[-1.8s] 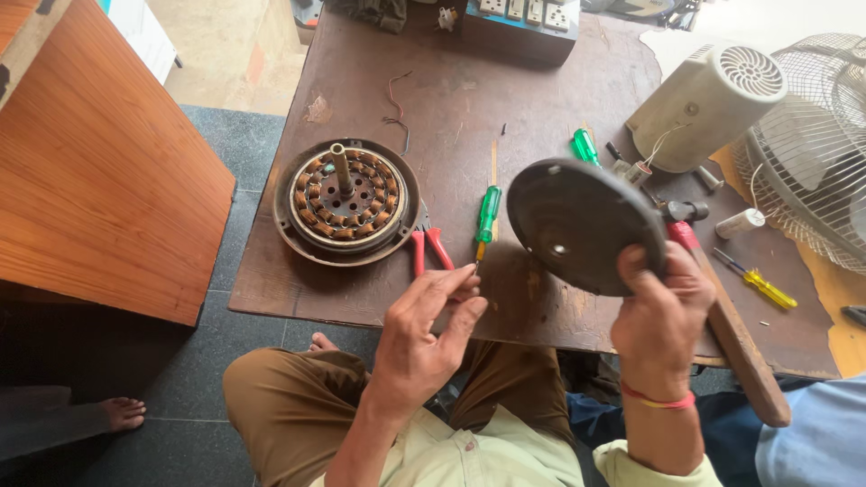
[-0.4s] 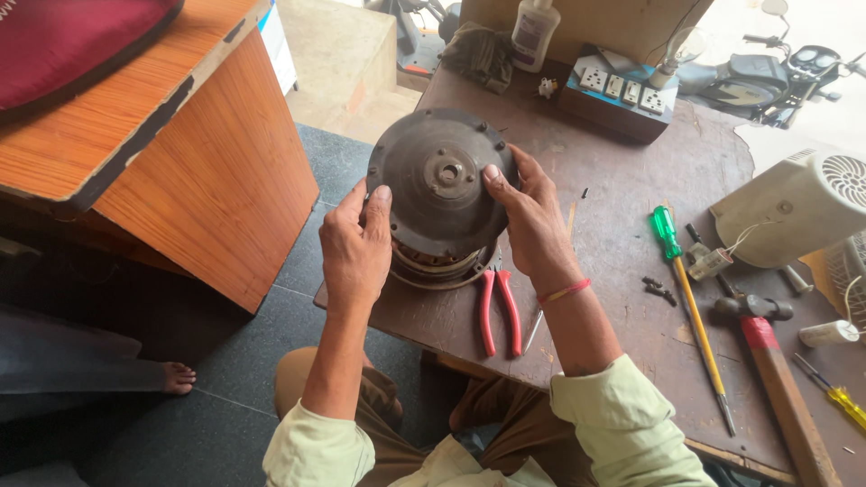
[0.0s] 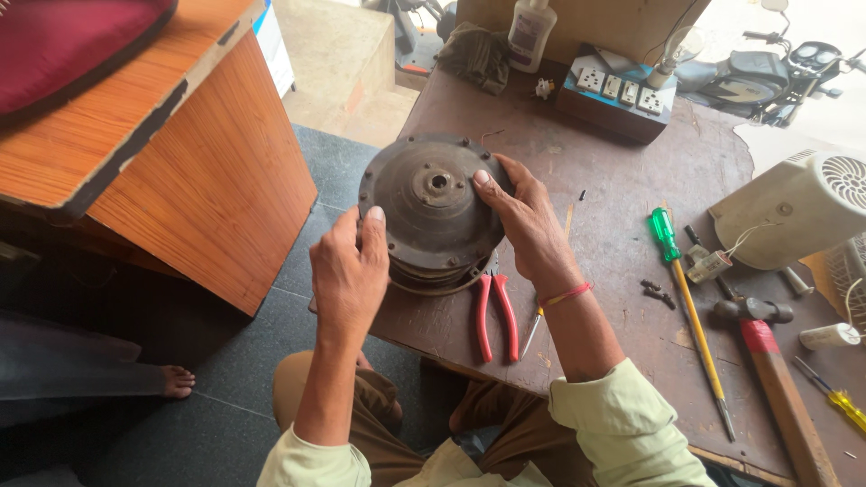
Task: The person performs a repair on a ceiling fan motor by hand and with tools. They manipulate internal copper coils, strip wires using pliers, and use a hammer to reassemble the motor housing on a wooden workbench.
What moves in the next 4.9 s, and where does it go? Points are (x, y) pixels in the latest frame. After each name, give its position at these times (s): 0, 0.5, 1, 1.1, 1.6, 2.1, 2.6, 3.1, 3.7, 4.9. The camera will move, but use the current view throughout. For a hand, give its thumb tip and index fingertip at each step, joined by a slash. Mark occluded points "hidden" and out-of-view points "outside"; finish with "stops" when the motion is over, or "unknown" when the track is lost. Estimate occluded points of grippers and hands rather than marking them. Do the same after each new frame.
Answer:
round dark metal motor cover: (434, 200) (424, 205) (429, 199) (429, 201) (427, 219) (430, 221) (428, 212) (431, 215) (435, 220) (440, 206)
left hand: (379, 208)/(379, 226) (390, 243)/(385, 238) (390, 241)/(365, 223) (391, 240)/(366, 215) (386, 235)/(373, 247) (328, 189)/(307, 163) (399, 196)/(371, 173) (405, 196)/(375, 165) (454, 208)/(432, 150) (449, 194)/(420, 138)
right hand: (480, 177)/(481, 161) (466, 158)/(457, 147) (481, 158)/(473, 136) (480, 159)/(471, 139) (470, 174)/(465, 165) (565, 104)/(544, 92) (486, 194)/(481, 176) (490, 194)/(484, 178) (421, 178)/(417, 137) (418, 186)/(417, 142)

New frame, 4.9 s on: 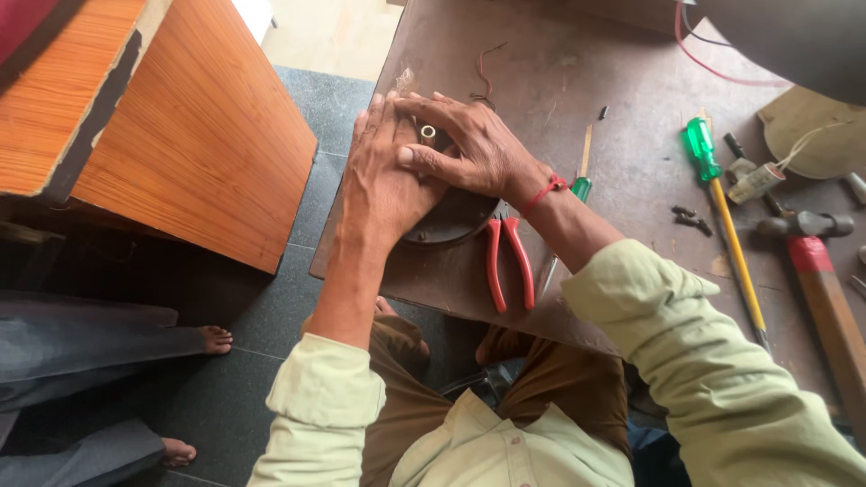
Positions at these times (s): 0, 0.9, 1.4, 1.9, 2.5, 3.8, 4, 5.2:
round dark metal motor cover: (436, 176) (438, 184) (450, 160) (465, 188) (460, 186) (462, 174) stops
fan motor housing with copper coils: (441, 239) hidden hidden hidden hidden hidden hidden (475, 154)
left hand: (447, 156)/(406, 93) (405, 115)/(399, 81) (417, 104)/(406, 99) (429, 99)/(416, 160) (426, 94)/(412, 152) (431, 92)/(420, 139) (433, 100)/(421, 142) (421, 102)/(414, 138)
right hand: (405, 158)/(400, 100) (461, 101)/(457, 92) (477, 84)/(483, 94) (540, 110)/(532, 166) (528, 124)/(525, 153) (531, 112)/(532, 118) (532, 119)/(533, 124) (534, 120)/(530, 109)

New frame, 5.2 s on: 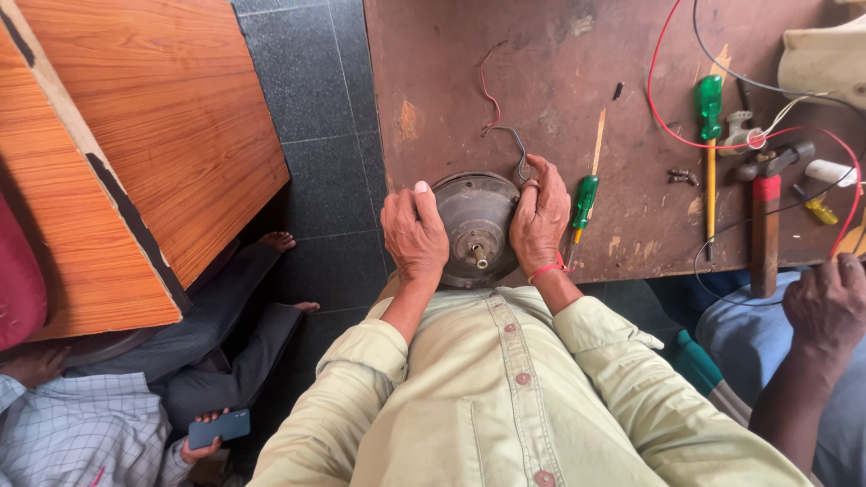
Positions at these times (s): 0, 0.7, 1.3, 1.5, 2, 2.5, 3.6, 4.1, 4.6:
ball-peen hammer with red-banded wooden handle: (766, 219) (766, 219) (766, 219) (766, 219) (766, 219) (751, 213) (745, 221) (825, 230) (643, 220)
left hand: (426, 186)/(426, 209) (425, 190)/(428, 205) (434, 180)/(427, 195) (432, 188)/(417, 183) (450, 208)/(410, 175) (445, 227)/(403, 183) (457, 242)/(405, 189) (462, 242)/(410, 189) (454, 231)/(419, 185)
right hand: (535, 180)/(530, 158) (530, 173)/(524, 191) (539, 164)/(533, 173) (566, 181)/(554, 184) (611, 274)/(606, 274) (732, 209)/(758, 193) (730, 189)/(734, 187) (830, 287)/outside (660, 263)/(690, 241)

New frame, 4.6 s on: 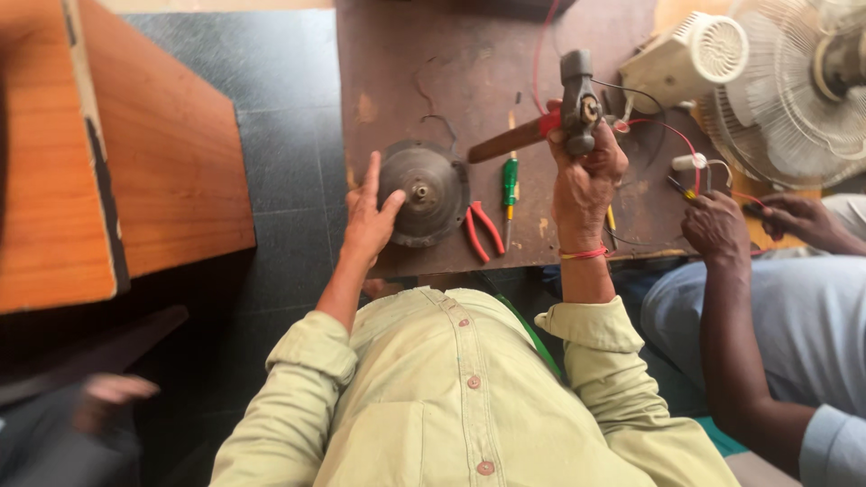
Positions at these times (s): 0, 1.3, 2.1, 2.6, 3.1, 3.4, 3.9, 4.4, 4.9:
round dark metal motor cover: (419, 193) (427, 191) (430, 188) (430, 186) (437, 180) stops
ball-peen hammer with red-banded wooden handle: (541, 130) (529, 161) (579, 176) (555, 187) (527, 207) (526, 189) (515, 133) (535, 115) (553, 154)
left hand: (403, 195)/(373, 155) (428, 226)/(403, 159) (432, 226)/(408, 157) (435, 224)/(406, 154) (437, 230)/(413, 149) (438, 224)/(399, 145) stops
right hand: (550, 127)/(565, 106) (483, 139)/(496, 157) (510, 145)/(513, 175) (503, 162)/(513, 178) (480, 178)/(492, 195) (459, 165)/(478, 177) (454, 121)/(469, 139) (485, 99)/(501, 112) (513, 127)/(525, 142)

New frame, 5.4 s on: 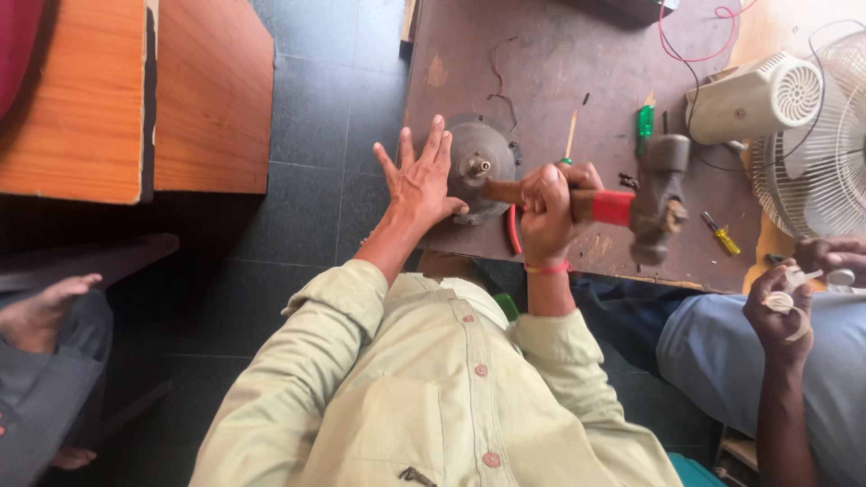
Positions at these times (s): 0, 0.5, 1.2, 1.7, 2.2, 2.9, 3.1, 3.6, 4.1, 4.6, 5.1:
ball-peen hammer with red-banded wooden handle: (595, 204) (523, 140) (596, 119) (607, 177) (561, 211) (547, 133) (564, 129) (596, 146) (654, 206) (639, 183) (638, 174)
left hand: (465, 213)/(443, 128) (470, 214)/(448, 129) (465, 212)/(444, 130) (464, 215)/(447, 128) (467, 215)/(446, 129) (472, 211)/(455, 125) (474, 208)/(456, 118) (471, 209)/(452, 125) (436, 127)/(433, 115) stops
right hand: (554, 164)/(562, 181) (486, 110)/(499, 122) (549, 102)/(557, 121) (560, 139)/(569, 144) (524, 166)/(535, 185) (497, 106)/(510, 120) (516, 102)/(531, 110) (555, 118)/(564, 133) (606, 178)/(611, 194) (592, 162)/(597, 180) (591, 154)/(596, 171)

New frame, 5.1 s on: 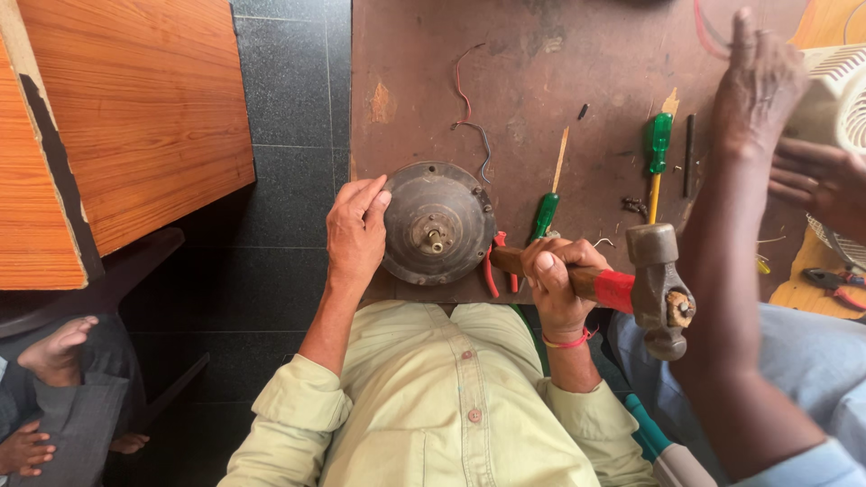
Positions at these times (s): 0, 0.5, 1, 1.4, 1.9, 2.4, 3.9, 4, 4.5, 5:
ball-peen hammer with red-banded wooden handle: (598, 284) (576, 295) (572, 302) (626, 345) (551, 295) (549, 298) (508, 378) (551, 353) (541, 152) (541, 126)
left hand: (387, 192)/(386, 175) (393, 190)/(384, 171) (395, 185)/(394, 168) (402, 183)/(392, 173) (398, 175)/(390, 168) (397, 181)/(389, 174) (406, 174)/(403, 170) (409, 181)/(402, 170) (404, 188)/(396, 172) (397, 200)/(387, 182)
right hand: (546, 255)/(554, 269) (519, 266)/(531, 278) (514, 276)/(526, 285) (552, 296)/(567, 304) (495, 251)/(511, 268) (487, 268)/(499, 272) (458, 336)/(470, 347) (506, 320)/(513, 332) (530, 141)/(543, 123) (533, 122)/(561, 92)

